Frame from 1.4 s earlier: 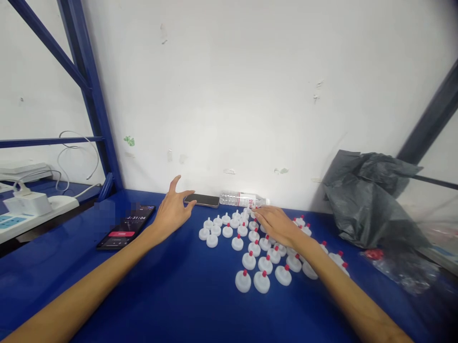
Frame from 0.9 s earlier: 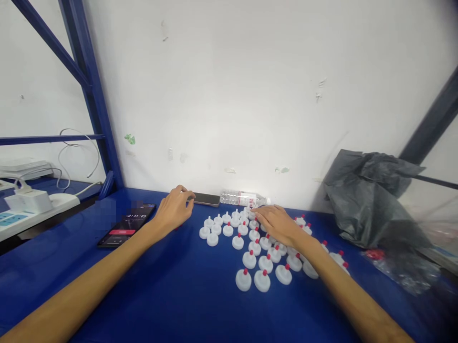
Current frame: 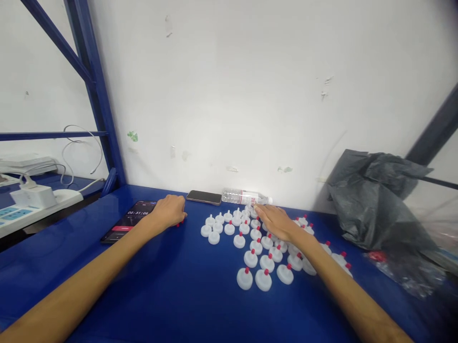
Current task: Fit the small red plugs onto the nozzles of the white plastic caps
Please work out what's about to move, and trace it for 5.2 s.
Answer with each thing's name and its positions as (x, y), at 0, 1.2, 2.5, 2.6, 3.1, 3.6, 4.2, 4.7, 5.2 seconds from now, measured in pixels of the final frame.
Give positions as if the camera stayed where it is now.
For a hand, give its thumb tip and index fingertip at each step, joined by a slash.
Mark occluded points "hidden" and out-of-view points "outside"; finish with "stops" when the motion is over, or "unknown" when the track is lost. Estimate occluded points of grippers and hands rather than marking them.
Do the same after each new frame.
white plastic nozzle cap: hidden (241, 221) (231, 226) (230, 227) (229, 222) (226, 234) (222, 251) stops
small red plug: hidden hidden (227, 219) (227, 219) (226, 217) (225, 227) (223, 243) stops
white plastic nozzle cap: hidden hidden hidden hidden hidden hidden hidden (246, 211) (235, 221)
left hand: (184, 216)/(179, 221) (220, 210)/(224, 212) (223, 221)/(224, 231) (223, 221)/(220, 234) (222, 216)/(223, 221) unknown
right hand: (257, 208)/(252, 207) (240, 224)/(234, 222) (239, 230)/(230, 235) (238, 230)/(230, 237) (240, 226)/(225, 229) (223, 247)/(218, 246) (247, 203)/(252, 216) (242, 212)/(239, 210) (229, 227)/(230, 221)

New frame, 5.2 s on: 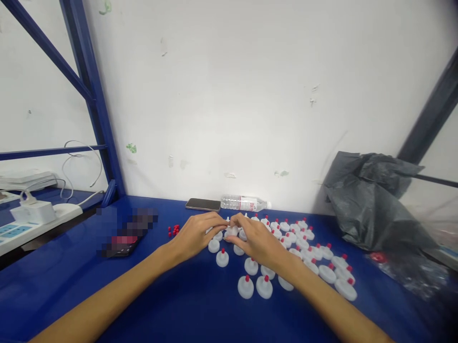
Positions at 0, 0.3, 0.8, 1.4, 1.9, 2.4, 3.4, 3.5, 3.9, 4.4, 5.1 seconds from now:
white plastic nozzle cap: (233, 228) (233, 227) (230, 226) (235, 224) (233, 237) (230, 250) stops
small red plug: (229, 222) (229, 222) (230, 221) (231, 220) (228, 233) (231, 242) stops
white plastic nozzle cap: hidden hidden hidden hidden hidden (243, 234) (228, 231) (229, 231) (229, 231) (229, 231) (235, 226)
left hand: (224, 227)/(230, 227) (223, 225)/(229, 227) (220, 225)/(224, 231) (217, 216)/(218, 220) (180, 217)/(178, 221) (180, 224)/(176, 227) (209, 214)/(213, 215) (214, 215)/(218, 217) (221, 223)/(224, 226) (218, 224)/(224, 231) (214, 212)/(220, 211)
right hand: (228, 234)/(229, 228) (231, 231)/(231, 227) (230, 234)/(227, 233) (233, 228)/(226, 217) (227, 238)/(229, 238) (230, 238)/(233, 240) (224, 237)/(218, 231) (229, 232)/(221, 232) (232, 234)/(226, 237) (236, 236)/(230, 245) (236, 232)/(230, 232)

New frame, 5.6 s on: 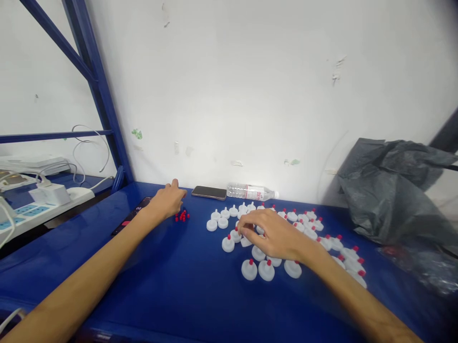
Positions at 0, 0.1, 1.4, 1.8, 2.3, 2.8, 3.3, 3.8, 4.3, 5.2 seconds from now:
white plastic nozzle cap: (245, 239) (243, 244) (239, 252) stops
small red plug: (243, 234) (242, 235) (240, 244) stops
white plastic nozzle cap: hidden hidden (253, 195) (258, 205) (250, 214) (244, 217) (246, 219) (238, 218) (251, 212) (274, 216)
small red plug: hidden hidden hidden hidden hidden (238, 216) (239, 218) (243, 214) (247, 209) (269, 210)
left hand: (179, 200)/(182, 200) (176, 201)/(182, 201) (186, 210)/(182, 215) (189, 214)/(182, 218) (198, 202)/(198, 206) (235, 215)/(238, 217) (240, 221)/(241, 218) (243, 229)/(245, 208) (235, 209)/(235, 197) (181, 202)/(180, 208)
right hand: (243, 231)/(243, 241) (243, 235)/(242, 245) (257, 194)/(255, 197) (257, 207)/(254, 206) (248, 215)/(245, 210) (243, 219)/(240, 211) (243, 220)/(237, 212) (242, 224)/(227, 213) (249, 211)/(247, 208) (271, 216)/(271, 221)

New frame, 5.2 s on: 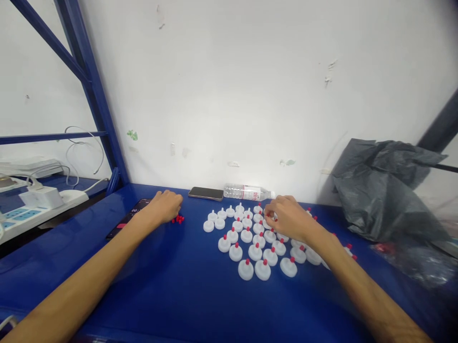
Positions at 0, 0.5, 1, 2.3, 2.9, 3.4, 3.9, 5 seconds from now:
white plastic nozzle cap: (248, 214) (248, 214) (248, 213) (234, 215) (232, 217) (232, 216) (253, 204) hidden
small red plug: hidden hidden hidden hidden hidden (229, 218) (250, 198) hidden
left hand: (177, 204)/(177, 210) (174, 207)/(173, 212) (171, 206)/(176, 210) (222, 214)/(231, 213) (219, 217)/(226, 220) (224, 216)/(227, 221) (189, 200)/(188, 205) (171, 214)/(177, 219)
right hand: (267, 216)/(267, 221) (263, 215)/(262, 221) (252, 209)/(248, 210) (238, 225)/(235, 225) (249, 227)/(234, 232) (242, 224)/(230, 231) (256, 205)/(248, 198) (244, 215)/(241, 209)

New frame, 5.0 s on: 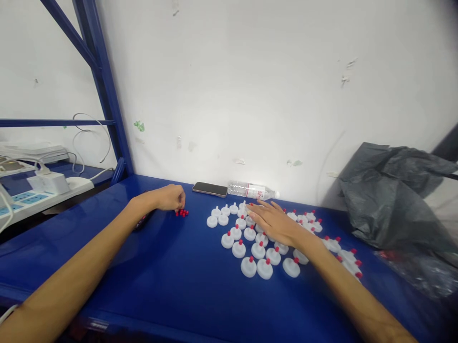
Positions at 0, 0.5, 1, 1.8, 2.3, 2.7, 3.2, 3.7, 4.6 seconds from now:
white plastic nozzle cap: (243, 207) (242, 206) (236, 204) (233, 205) (232, 205) (246, 196) (244, 200) (242, 204) hidden
small red plug: hidden hidden hidden hidden (226, 206) (241, 192) hidden hidden hidden
white plastic nozzle cap: hidden hidden hidden hidden hidden hidden hidden (243, 214) (234, 204)
left hand: (175, 207)/(181, 212) (189, 196)/(188, 202) (217, 197)/(221, 199) (225, 203)/(230, 201) (225, 200)/(224, 210) (203, 194)/(202, 200) (192, 197)/(192, 203) (187, 212)/(184, 215) (213, 200)/(216, 201)
right hand: (249, 213)/(245, 206) (244, 203)/(240, 205) (239, 212)/(230, 210) (240, 212)/(229, 212) (244, 209)/(226, 208) (246, 198)/(239, 196) (245, 201)/(240, 206) (246, 210)/(235, 217) (244, 214)/(231, 211)

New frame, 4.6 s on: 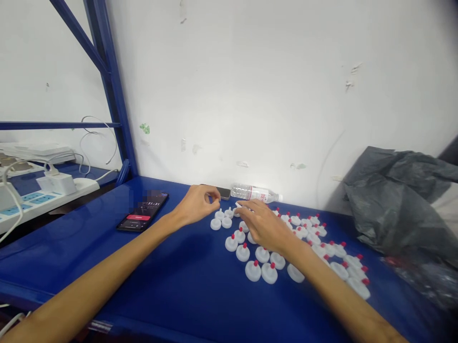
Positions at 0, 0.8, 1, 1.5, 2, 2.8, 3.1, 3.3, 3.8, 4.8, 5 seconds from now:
small red plug: hidden (232, 209) (233, 207) (232, 199) (246, 202) hidden hidden hidden hidden hidden hidden
small red plug: hidden hidden hidden hidden hidden hidden hidden (211, 199) (233, 212) hidden hidden
left hand: (217, 202)/(220, 204) (234, 208)/(233, 210) (233, 207)/(233, 210) (232, 201)/(232, 204) (194, 208)/(196, 209) (186, 214)/(189, 218) (194, 209)/(196, 210) (212, 201)/(212, 200) (233, 211)/(234, 212) (232, 208)/(223, 218) (231, 207)/(223, 218)
right hand: (248, 217)/(235, 214) (253, 223)/(232, 220) (254, 222)/(230, 215) (250, 214)/(230, 210) (248, 211)/(241, 206) (242, 211)/(236, 210) (236, 212)/(233, 210) (240, 214)/(236, 209) (239, 220)/(237, 222) (251, 215)/(237, 226) (248, 216)/(237, 228)

